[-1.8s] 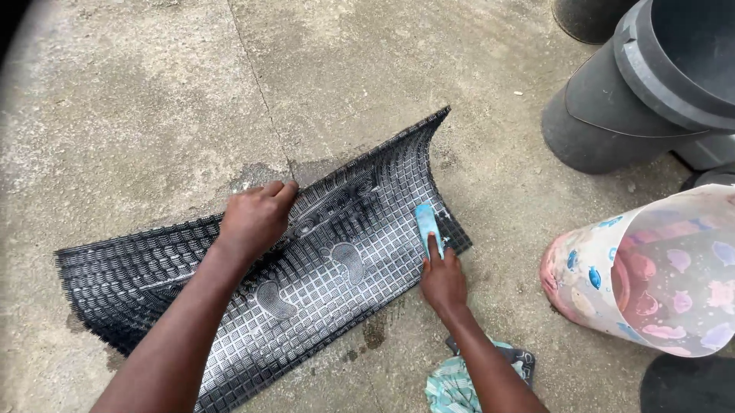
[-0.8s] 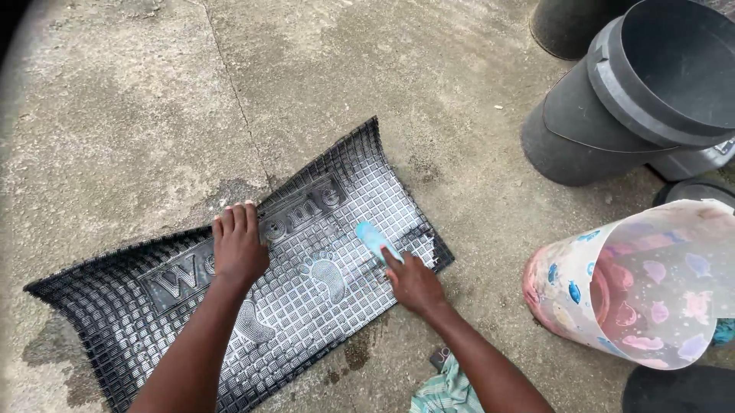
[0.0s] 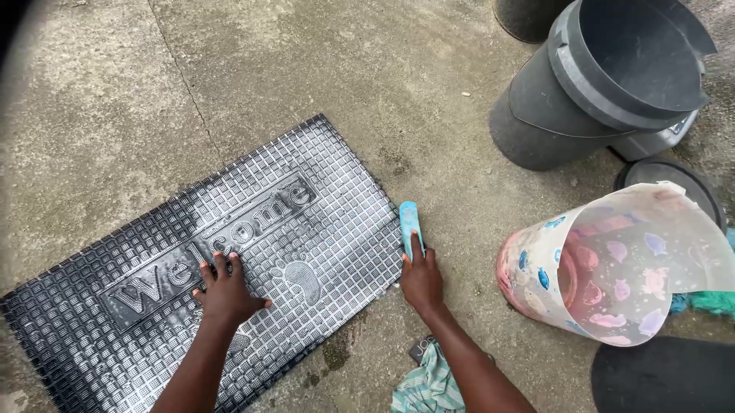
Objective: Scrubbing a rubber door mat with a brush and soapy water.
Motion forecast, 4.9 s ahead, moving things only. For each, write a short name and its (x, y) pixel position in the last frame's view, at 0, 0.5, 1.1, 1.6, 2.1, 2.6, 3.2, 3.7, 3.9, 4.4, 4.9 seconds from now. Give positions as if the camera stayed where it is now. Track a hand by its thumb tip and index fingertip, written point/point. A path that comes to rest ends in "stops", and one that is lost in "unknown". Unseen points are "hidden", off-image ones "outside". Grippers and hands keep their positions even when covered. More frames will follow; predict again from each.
black rubber welcome mat: (218, 275) (223, 271) (224, 269) (225, 268) (229, 290) (227, 299) (225, 288) (226, 291) (229, 288) (220, 291) (215, 300)
light blue scrub brush: (412, 234) (430, 219) (384, 221) (402, 224) (349, 235) (258, 230) (230, 227) (231, 213) (210, 223) (160, 221) (35, 294)
left hand: (276, 307)/(237, 253) (275, 302)/(234, 252) (276, 306)/(236, 253) (276, 307)/(237, 255) (225, 327)/(194, 277) (148, 385)/(97, 322) (86, 411)/(62, 333) (91, 406)/(51, 331) (95, 404)/(45, 330) (89, 406)/(43, 333) (95, 401)/(46, 335)
right hand: (403, 262)/(411, 233) (425, 241)/(429, 215) (380, 247)/(384, 220) (392, 250)/(399, 223) (359, 261)/(350, 232) (253, 255)/(264, 227) (226, 251)/(237, 222) (231, 235)/(235, 208) (197, 239)/(212, 212) (162, 243)/(165, 216) (51, 309)/(42, 279)

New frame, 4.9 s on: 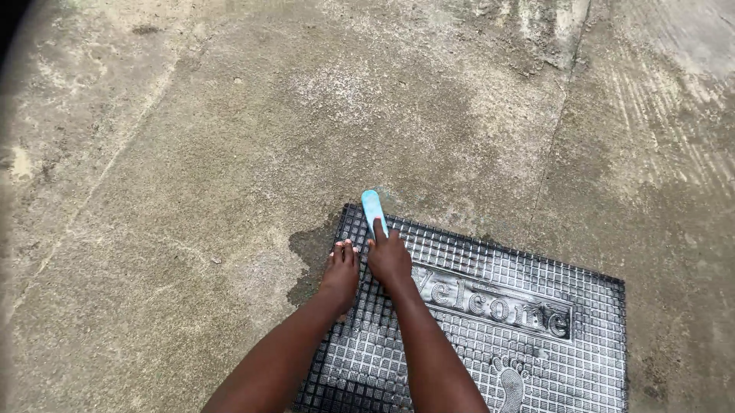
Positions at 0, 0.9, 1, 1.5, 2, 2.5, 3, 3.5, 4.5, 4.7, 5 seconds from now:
black rubber welcome mat: (465, 333) (465, 343) (462, 349) (462, 333) (458, 319) (454, 316) (452, 320) (466, 325) (469, 323) (467, 335) (465, 335)
light blue scrub brush: (378, 223) (316, 354) (327, 347) (307, 392) (380, 374) (492, 400) (345, 369) (389, 308) (388, 272) (392, 236) (381, 266)
left hand: (338, 313)/(353, 247) (330, 265)/(336, 259) (338, 266)/(342, 259) (330, 279)/(348, 242) (321, 301)/(339, 237) (319, 296)/(338, 236) (317, 296)/(339, 238) (328, 295)/(346, 241) (348, 267)/(348, 247) (345, 281)/(347, 255) (342, 287)/(345, 260)
right hand: (377, 239)/(387, 218) (319, 368)/(300, 338) (324, 365)/(306, 339) outside/(302, 384) (368, 406)/(386, 373) outside/(483, 393) (339, 406)/(346, 370) (375, 334)/(391, 308) (378, 293)/(390, 269) (381, 252)/(395, 233) (369, 286)/(383, 265)

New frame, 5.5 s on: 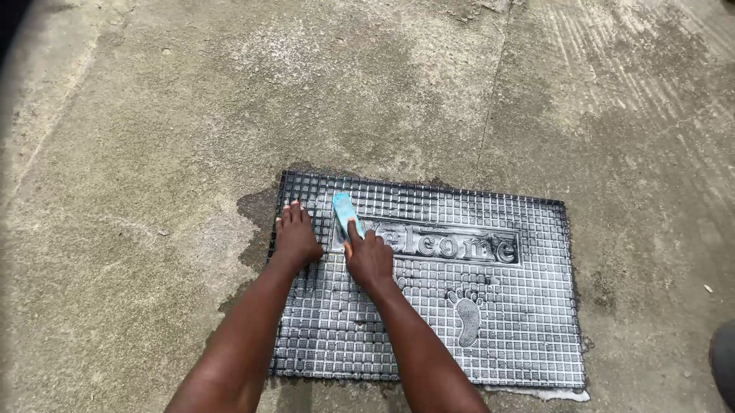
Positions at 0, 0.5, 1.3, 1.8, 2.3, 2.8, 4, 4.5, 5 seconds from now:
black rubber welcome mat: (425, 278) (431, 274) (428, 272) (426, 266) (431, 261) (429, 262) (427, 265) (411, 271) (434, 265)
light blue scrub brush: (349, 221) (396, 230) (384, 231) (410, 240) (426, 191) (425, 200) (542, 225) (421, 198) (413, 171)
left hand: (311, 254)/(307, 207) (365, 240)/(342, 207) (366, 257)/(347, 210) (365, 254)/(343, 209) (369, 250)/(344, 205) (367, 249)/(344, 205) (369, 250)/(343, 201) (358, 250)/(338, 201) (368, 251)/(344, 201)
right hand: (346, 243)/(352, 219) (381, 247)/(400, 226) (371, 250)/(386, 227) (398, 258)/(414, 234) (416, 217)/(431, 197) (415, 219)/(427, 199) (527, 241)/(545, 224) (414, 223)/(420, 200) (400, 193)/(413, 174)

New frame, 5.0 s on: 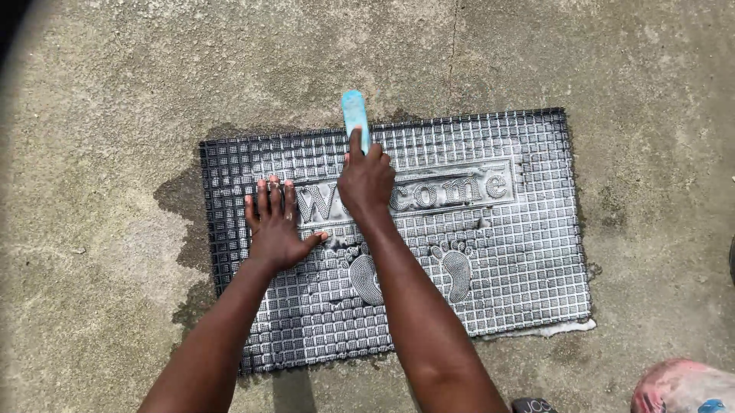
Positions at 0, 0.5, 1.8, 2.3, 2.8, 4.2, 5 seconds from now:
black rubber welcome mat: (402, 233) (409, 237) (401, 241) (375, 250) (396, 242) (406, 256) (400, 239)
light blue scrub brush: (358, 128) (475, 115) (484, 229) (322, 283) (346, 246) (250, 333) (257, 310)
left hand: (326, 233)/(285, 182) (332, 236)/(294, 183) (315, 247)/(289, 185) (303, 235)/(289, 205) (270, 231)/(265, 195) (255, 229)/(260, 196) (258, 216)/(245, 174)
right hand: (348, 159)/(359, 131) (464, 143)/(474, 115) (473, 254)/(489, 227) (316, 302)/(326, 269) (333, 278)/(349, 245) (253, 359)/(248, 351) (268, 345)/(256, 311)

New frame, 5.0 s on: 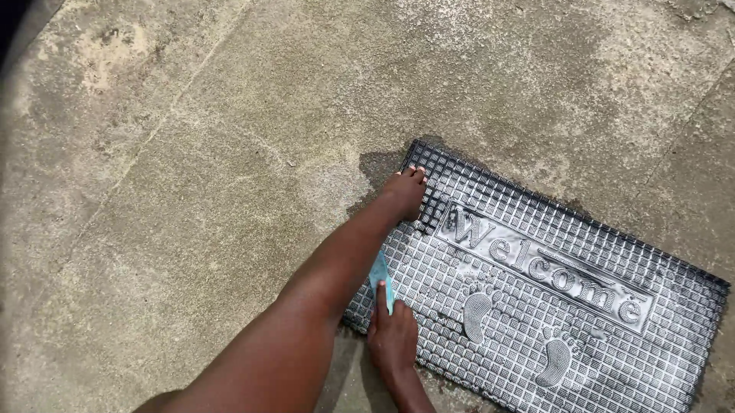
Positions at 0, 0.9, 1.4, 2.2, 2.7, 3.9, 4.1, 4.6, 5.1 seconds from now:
black rubber welcome mat: (526, 301) (521, 296) (512, 299) (510, 297) (525, 310) (546, 309) (537, 311) (538, 298) (542, 295)
light blue scrub brush: (382, 283) (408, 305) (422, 316) (451, 284) (558, 245) (581, 201) (450, 153) (516, 182) (505, 179)
left hand: (415, 215)/(423, 178) (399, 206)/(419, 174) (399, 212)/(419, 182) (419, 246)/(417, 214) (482, 234)/(475, 200) (435, 236)/(424, 200) stops
right hand: (376, 316)/(381, 284) (327, 331)/(326, 318) (402, 339)/(427, 317) (438, 307)/(455, 284) (536, 263)/(560, 246) (558, 215)/(585, 201) (440, 174)/(451, 154) (515, 204)/(514, 179) (511, 200)/(506, 179)

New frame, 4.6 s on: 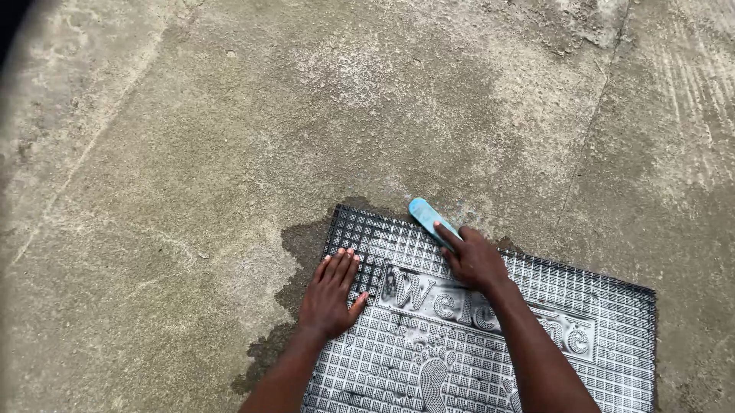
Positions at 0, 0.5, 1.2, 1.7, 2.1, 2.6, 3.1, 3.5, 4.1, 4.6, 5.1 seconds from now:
black rubber welcome mat: (479, 348) (482, 343) (481, 356) (477, 364) (489, 365) (467, 366) (485, 363) (484, 352) (501, 346) (488, 348) (484, 351)
light blue scrub brush: (439, 226) (428, 225) (368, 219) (354, 231) (401, 227) (372, 248) (331, 240) (337, 233) (361, 196) (536, 258) (458, 286)
left hand: (368, 292)/(354, 253) (367, 293)/(353, 256) (370, 292)/(353, 255) (343, 304)/(331, 268) (320, 298)/(332, 266) (313, 233)/(320, 211) (318, 280)/(312, 275) (343, 375)/(326, 320) (350, 370)/(335, 317) (345, 375)/(332, 316) (331, 375)/(320, 314)
right hand: (442, 249)/(437, 224) (437, 246)/(430, 224) (376, 242)/(367, 215) (346, 256)/(353, 228) (389, 257)/(398, 228) (362, 275)/(374, 249) (334, 268)/(332, 241) (351, 260)/(337, 233) (361, 222)/(357, 196) (518, 281)/(537, 259) (450, 315)/(460, 285)

